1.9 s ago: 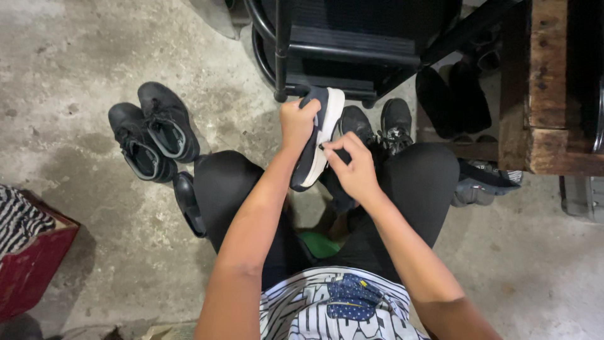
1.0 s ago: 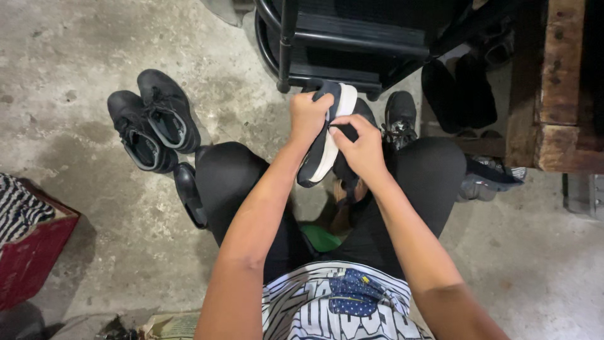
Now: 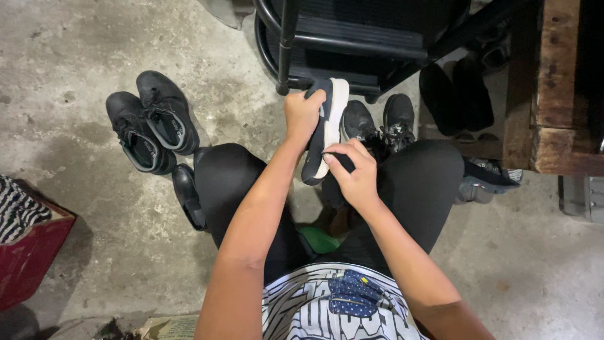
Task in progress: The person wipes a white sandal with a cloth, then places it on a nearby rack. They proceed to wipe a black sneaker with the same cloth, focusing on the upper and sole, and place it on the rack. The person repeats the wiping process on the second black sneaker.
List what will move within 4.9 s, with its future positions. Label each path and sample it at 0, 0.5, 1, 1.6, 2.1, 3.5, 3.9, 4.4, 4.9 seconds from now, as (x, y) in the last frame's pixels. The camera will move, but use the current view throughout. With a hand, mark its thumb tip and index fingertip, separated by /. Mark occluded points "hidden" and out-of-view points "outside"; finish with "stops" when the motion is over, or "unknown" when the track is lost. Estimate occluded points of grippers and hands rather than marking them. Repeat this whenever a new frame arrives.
black cloth: (337, 181) (351, 141) (350, 148) (349, 133) (366, 134) (351, 133) (348, 140) (358, 150) (341, 157)
left hand: (320, 93)/(319, 102) (326, 97)/(327, 105) (325, 96)/(326, 101) (329, 102)/(328, 108) (345, 104)/(330, 110) (325, 99)/(327, 108) (325, 101)/(326, 112) (335, 102)/(331, 118) (321, 105)/(319, 118)
right hand: (326, 159)/(328, 152) (344, 123)/(345, 116) (339, 126)/(340, 119) (344, 108)/(346, 102) (365, 94)/(365, 90) (338, 102)/(342, 95) (338, 120)/(342, 113) (350, 110)/(350, 108) (334, 137)/(336, 129)

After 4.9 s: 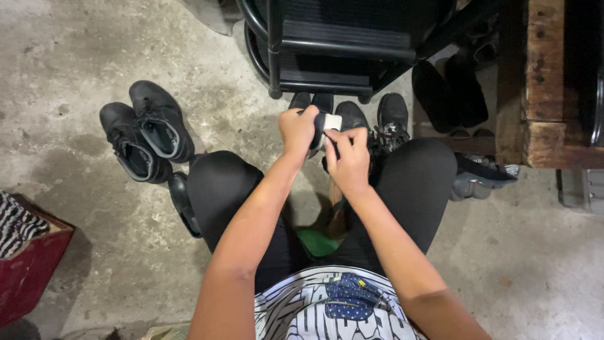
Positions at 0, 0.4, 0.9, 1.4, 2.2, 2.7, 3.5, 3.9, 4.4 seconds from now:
black sneaker with white sole: (316, 128) (316, 129) (312, 121) (307, 114) (322, 132) (321, 131) (320, 125) (319, 110) (324, 111)
black cloth: (335, 159) (342, 158) (343, 148) (343, 148) (353, 155) (340, 168) (341, 159) (339, 163) (343, 164)
left hand: (313, 108)/(312, 120) (319, 109)/(316, 117) (320, 104)/(316, 112) (319, 104)/(316, 112) (323, 109)/(321, 117) (318, 110)/(315, 123) (319, 106)/(318, 116) (334, 113)/(327, 119) (330, 110)/(330, 118)
right hand: (327, 140)/(328, 132) (337, 120)/(339, 113) (336, 114)/(338, 107) (335, 115)/(336, 108) (345, 117)/(345, 112) (337, 144)/(341, 131) (343, 126)/(341, 118) (357, 113)/(346, 109) (349, 133)/(349, 120)

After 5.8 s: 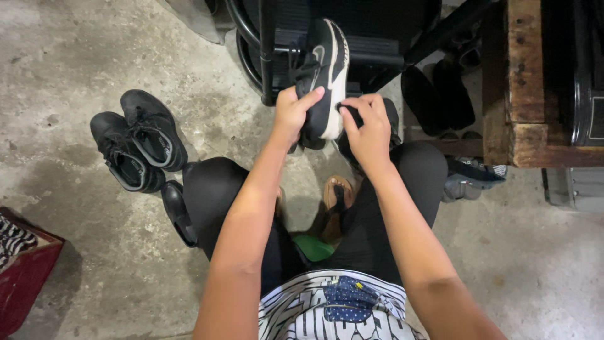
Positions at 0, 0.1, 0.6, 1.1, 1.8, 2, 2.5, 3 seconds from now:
black cloth: (350, 135) (347, 134) (348, 87) (344, 136) (346, 107) (347, 79) (350, 126) (350, 88)
right hand: (343, 114)/(345, 105) (338, 116)/(341, 106) (334, 77)/(336, 70) (332, 126)/(334, 119) (332, 100)/(334, 90) (332, 72)/(336, 61) (338, 113)/(340, 104) (336, 72)/(341, 63)

